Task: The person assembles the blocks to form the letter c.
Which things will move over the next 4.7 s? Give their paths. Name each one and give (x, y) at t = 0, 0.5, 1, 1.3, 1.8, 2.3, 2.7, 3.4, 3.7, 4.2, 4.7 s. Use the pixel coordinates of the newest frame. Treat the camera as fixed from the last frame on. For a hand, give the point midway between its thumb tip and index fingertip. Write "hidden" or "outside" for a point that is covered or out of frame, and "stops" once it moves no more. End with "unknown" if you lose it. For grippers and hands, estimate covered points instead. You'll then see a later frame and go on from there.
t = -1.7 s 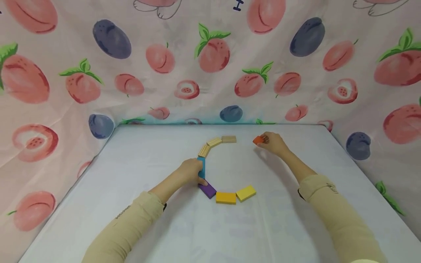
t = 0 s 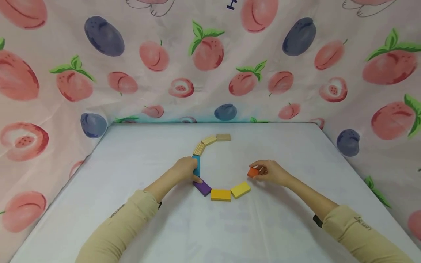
orange-red block: (253, 172) (253, 178) (251, 179) stops
right hand: (254, 173) (252, 178) (250, 180) (250, 181) (251, 181) (250, 181) (251, 182) (250, 180) stops

